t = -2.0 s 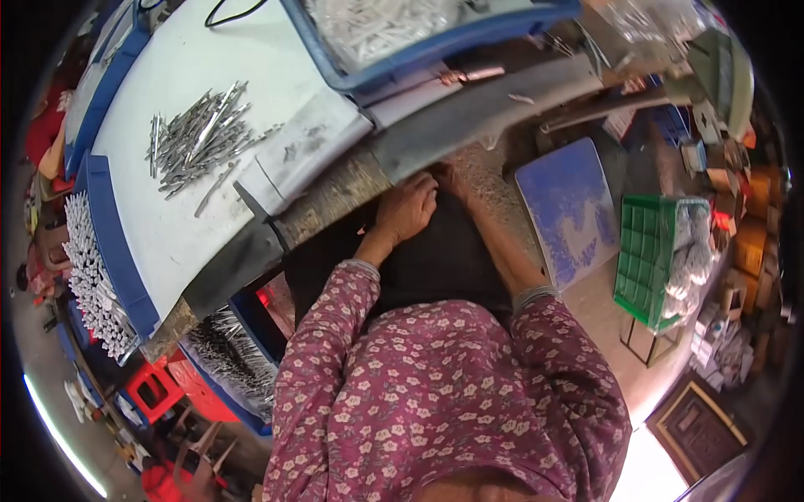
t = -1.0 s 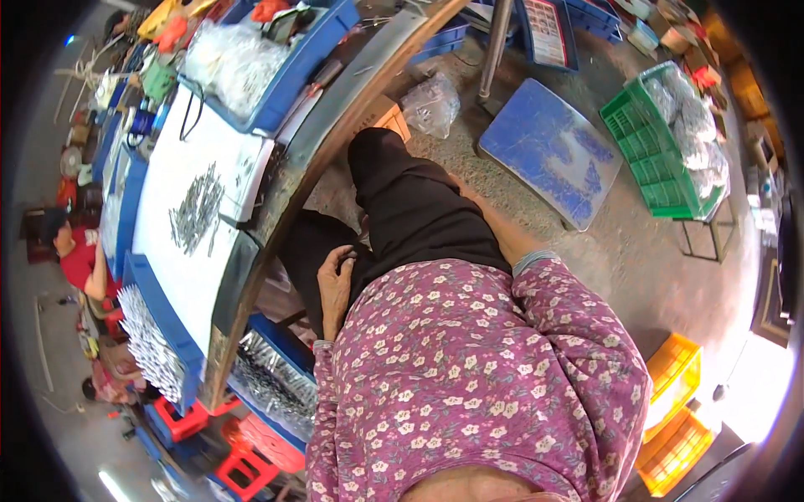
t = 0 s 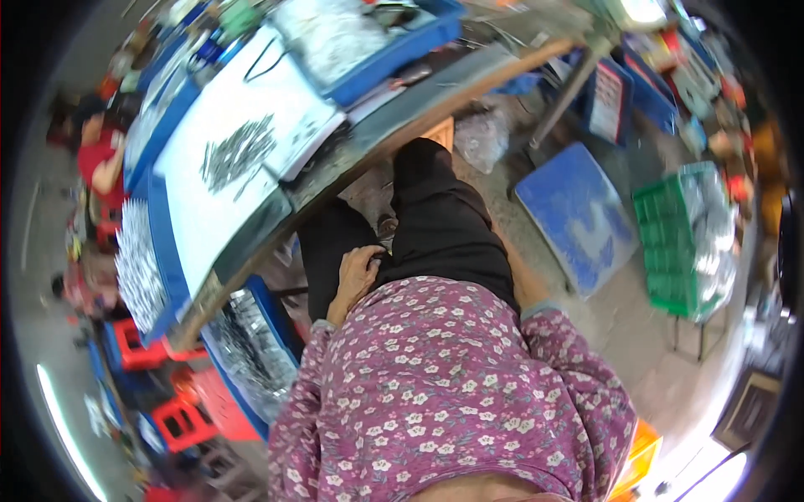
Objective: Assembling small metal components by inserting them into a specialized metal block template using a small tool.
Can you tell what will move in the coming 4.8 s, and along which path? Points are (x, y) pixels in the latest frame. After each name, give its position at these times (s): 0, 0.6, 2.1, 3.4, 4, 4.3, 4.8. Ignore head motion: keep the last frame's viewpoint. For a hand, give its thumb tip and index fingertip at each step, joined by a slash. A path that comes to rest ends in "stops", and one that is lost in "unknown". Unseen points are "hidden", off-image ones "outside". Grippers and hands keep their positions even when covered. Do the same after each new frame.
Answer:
slim metal tweezers: (249, 181) (249, 181) (249, 181) (257, 162) (285, 186) (299, 194) (304, 210)
small white plastic insert: hidden hidden hidden hidden (305, 139) (308, 148) (294, 200)
left hand: (376, 262)/(382, 251) (358, 256)/(361, 247) (263, 181)/(256, 166) (251, 177)/(251, 174) (278, 208)/(279, 198) (300, 208)/(296, 200) (306, 216)/(294, 196)
right hand: (485, 218)/(484, 207) (469, 195)/(475, 193) (313, 121)/(309, 103) (373, 46)/(370, 38) (312, 135)/(296, 131) (311, 158)/(297, 140) (317, 192)/(284, 191)

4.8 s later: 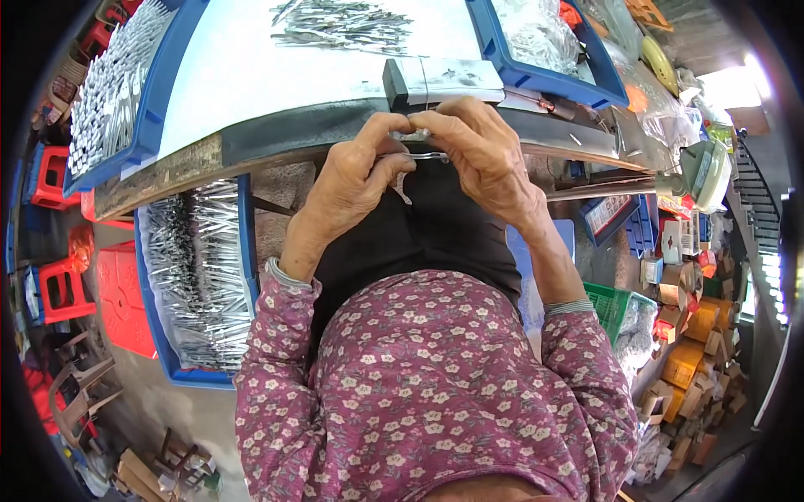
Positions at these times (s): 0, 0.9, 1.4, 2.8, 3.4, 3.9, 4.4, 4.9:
dark-handled screwdriver: (543, 103) (543, 103) (543, 103) (581, 110) (511, 36) (553, 28) (543, 74) (509, 115)
slim metal tweezers: (425, 156) (398, 160) (417, 142) (449, 69) (434, 69) (446, 67) (457, 66) (419, 49)
small white plastic insert: (408, 134) (400, 157) (415, 144) hidden hidden hidden hidden hidden
left hand: (404, 158)/(408, 128) (403, 165)/(410, 119) (404, 151)/(426, 113) (414, 89)/(412, 83) (414, 91)/(413, 83) (415, 90)/(414, 88) (420, 85)/(417, 81) (406, 78)/(402, 73)
right hand: (441, 144)/(420, 121) (437, 168)/(421, 156) (461, 154)/(436, 144) (571, 129)/(573, 119) (464, 45)/(478, 29) (511, 27)/(515, 24) (510, 73)/(511, 75) (478, 123)/(476, 118)

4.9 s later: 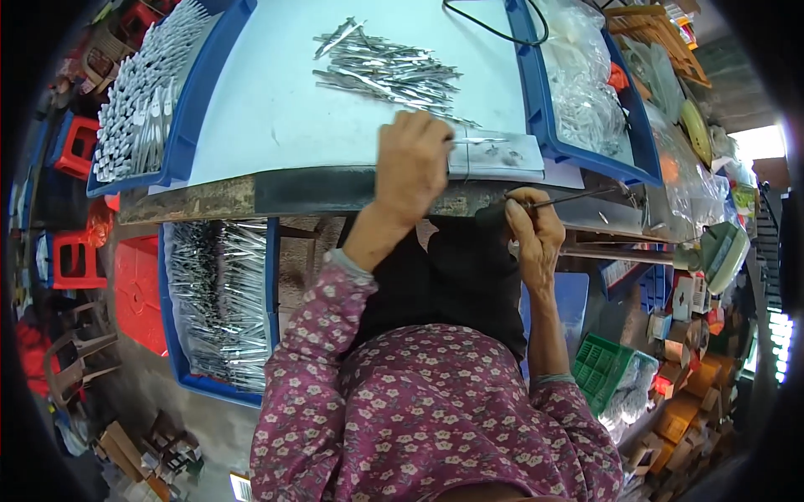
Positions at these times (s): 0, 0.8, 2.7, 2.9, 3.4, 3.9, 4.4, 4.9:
dark-handled screwdriver: (543, 205) (553, 206) (598, 138) (557, 185) (504, 240) (501, 221) (514, 166) (528, 129)
slim metal tweezers: (467, 141) (329, 135) stops
slim metal tweezers: hidden hidden (496, 179) (498, 186) (486, 187) (481, 177) (484, 156) (476, 159)
small white plastic insert: hidden hidden (552, 136) (516, 162) (483, 182) (480, 173) hidden hidden
left hand: (448, 146)/(445, 141) (323, 83)/(332, 71) (457, 149)/(460, 148) (469, 156)/(474, 162) (471, 162)/(477, 172) (467, 157)/(475, 166) (459, 158)/(465, 149) (464, 161)/(465, 157)
right hand: (512, 204)/(511, 197) (532, 206)/(527, 197) (560, 150)/(558, 138) (528, 184)/(527, 163) (515, 211)/(503, 190) (517, 200)/(499, 180) (520, 159)/(509, 146) (492, 137)/(497, 115)

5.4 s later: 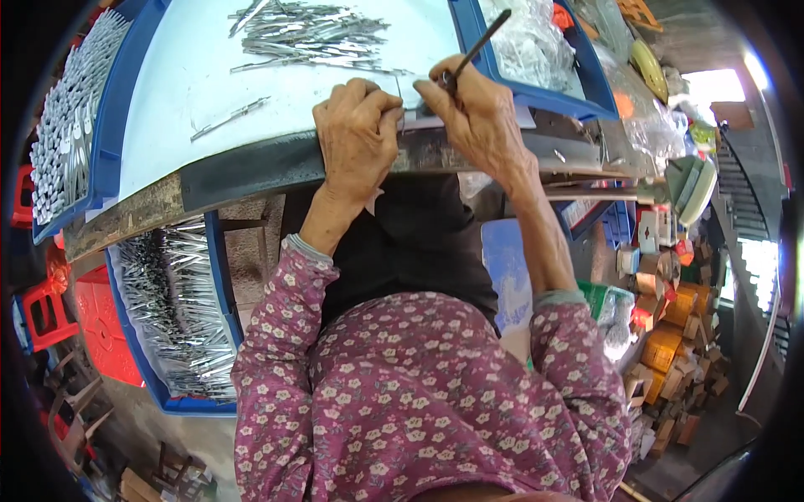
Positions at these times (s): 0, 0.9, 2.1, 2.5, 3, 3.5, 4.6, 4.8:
dark-handled screwdriver: (461, 67) (509, 109) (560, 114) (530, 49) (508, 40) (515, 41) (506, 89) (473, 141)
slim metal tweezers: (410, 109) (432, 106) hidden hidden hidden (216, 118) stops
slim metal tweezers: hidden hidden (273, 71) (264, 76) (286, 71) (384, 103) (440, 136) (429, 133)
small white plastic insert: hidden hidden hidden hidden hidden hidden (445, 104) (427, 120)
left hand: (396, 113)/(396, 110) (405, 115)/(408, 108) (240, 79)/(243, 70) (230, 87)/(234, 77) (254, 83)/(255, 72) (332, 108)/(337, 95) (408, 129)/(407, 119) (405, 126)/(408, 117)
right hand: (422, 92)/(442, 80) (473, 104)/(477, 106) (525, 121)/(517, 119) (532, 66)/(530, 60) (515, 61)/(522, 59) (522, 59)/(530, 58) (465, 125)/(466, 110) (464, 145)/(458, 128)

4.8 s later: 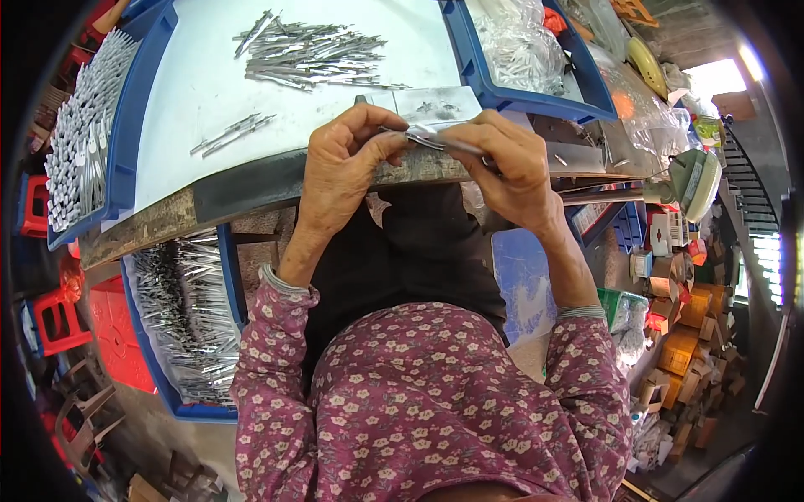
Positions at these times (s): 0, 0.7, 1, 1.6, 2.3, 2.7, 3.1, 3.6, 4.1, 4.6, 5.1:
dark-handled screwdriver: (467, 148) (445, 160) (444, 103) (462, 75) (472, 96) (563, 104) (516, 41) (501, 52) (496, 52) (492, 55) (501, 54)
slim metal tweezers: (425, 142) (421, 135) (425, 113) (410, 120) (424, 119) (445, 113) (445, 106) (271, 102) (233, 118) hidden hidden
left hand: (401, 136)/(404, 128) (402, 130)/(409, 122) (399, 118)/(398, 113) (400, 123)/(399, 120) (399, 121)/(398, 118) (410, 118)/(411, 110) (410, 118)/(413, 110) (251, 115)/(250, 112) (210, 129)/(210, 125) (254, 90)/(263, 78) (261, 88)/(268, 76)
right hand: (459, 152)/(452, 136) (467, 156)/(444, 139) (463, 113)/(446, 103) (424, 95)/(434, 77) (470, 85)/(485, 79) (532, 91)/(535, 94) (526, 64)/(525, 58) (515, 72)/(520, 71) (510, 69)/(518, 64) (513, 74)/(515, 69) (513, 75)/(514, 72)

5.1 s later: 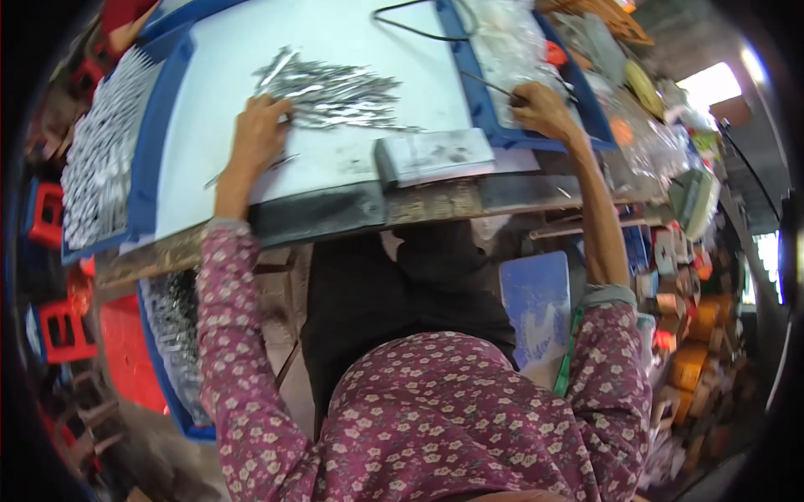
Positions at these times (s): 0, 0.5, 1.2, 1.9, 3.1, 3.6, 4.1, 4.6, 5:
dark-handled screwdriver: (502, 90) (526, 73) (535, 71) (437, 251) (442, 161) (459, 108) (457, 125) (487, 117) (565, 137)
slim metal tweezers: hidden (300, 122) (374, 142) (408, 217) (417, 162) (422, 161) (423, 167) (434, 161) (454, 155)
small white plastic insert: hidden hidden (514, 92) (409, 208) hidden hidden hidden hidden hidden
left hand: (278, 126)/(285, 114) (270, 131)/(275, 121) (334, 148)/(339, 141) (397, 215)/(403, 193) (401, 161)/(398, 157) (410, 166)/(406, 165) (410, 163)/(407, 162) (406, 165)/(404, 164) (428, 162)/(429, 154)
right hand: (514, 111)/(515, 107) (523, 97)/(522, 96) (522, 94)/(510, 83) (450, 227)/(432, 210) (463, 160)/(445, 152) (430, 128)/(422, 112) (424, 146)/(441, 138) (456, 135)/(472, 133) (535, 129)/(535, 133)

